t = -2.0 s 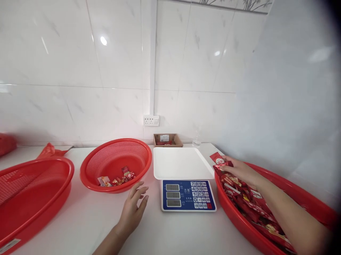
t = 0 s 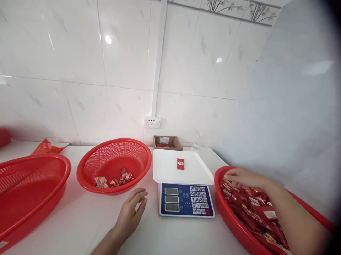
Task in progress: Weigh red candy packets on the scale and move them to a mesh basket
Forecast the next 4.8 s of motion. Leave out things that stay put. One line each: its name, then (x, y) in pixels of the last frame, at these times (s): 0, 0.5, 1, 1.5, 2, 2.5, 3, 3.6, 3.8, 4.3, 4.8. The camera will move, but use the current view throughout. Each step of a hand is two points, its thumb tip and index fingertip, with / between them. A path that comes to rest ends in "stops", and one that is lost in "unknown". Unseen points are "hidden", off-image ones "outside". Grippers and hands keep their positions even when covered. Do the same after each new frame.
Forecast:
red candy packet with white round logo: (181, 164) (181, 164) (181, 164) (181, 164) (181, 164) (181, 164) (181, 164) (170, 161) stops
red snack packet with gold edge: hidden hidden (246, 176) (247, 186) (226, 175) (206, 165) (192, 166) (177, 161) stops
small orange-red candy: hidden hidden hidden hidden hidden hidden (179, 173) (170, 169) stops
left hand: (145, 199)/(149, 195) (145, 197)/(147, 194) (146, 198)/(148, 195) (146, 198)/(148, 195) (146, 199)/(148, 196) (145, 199)/(149, 197) (144, 200)/(149, 198) (145, 201)/(150, 200) stops

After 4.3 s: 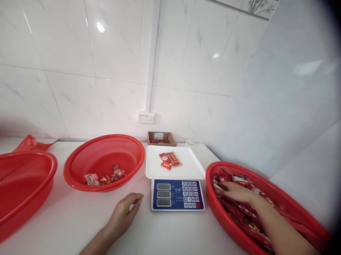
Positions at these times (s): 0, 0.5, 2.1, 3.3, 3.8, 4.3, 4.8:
right hand: (216, 189)/(218, 190) (224, 192)/(224, 192) unknown

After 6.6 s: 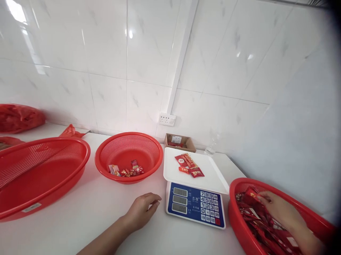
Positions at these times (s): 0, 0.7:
red candy packet with gold print: (252, 193) (196, 164)
right hand: (257, 194)/(257, 197) (196, 160)/(194, 158)

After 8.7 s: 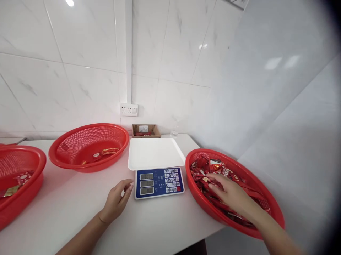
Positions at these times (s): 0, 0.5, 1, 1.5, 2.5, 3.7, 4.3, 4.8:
red, yellow and white snack packet: hidden (207, 168) (189, 154) (151, 153) stops
right hand: (209, 186)/(203, 177) (208, 170)/(204, 165) (186, 151)/(183, 153) (164, 150)/(165, 145) (172, 144)/(174, 137) (205, 174)/(206, 173) (213, 163)/(209, 160) (211, 157)/(209, 156)

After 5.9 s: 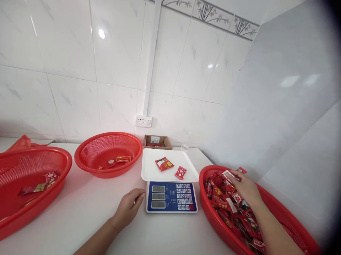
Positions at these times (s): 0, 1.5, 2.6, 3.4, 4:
long red and white candy packet: (230, 177) hidden (172, 210) (173, 201) (173, 212)
tiny red candy: (242, 171) (169, 167) (178, 164) stops
left hand: (143, 194)/(147, 196) (142, 194)/(146, 196) (164, 199)/(159, 210) (172, 200)/(170, 198) (171, 202)/(170, 214)
right hand: (227, 173)/(228, 172) (169, 168)/(168, 165) (180, 206)/(175, 215) (167, 219)/(163, 217) (176, 211)/(172, 222)

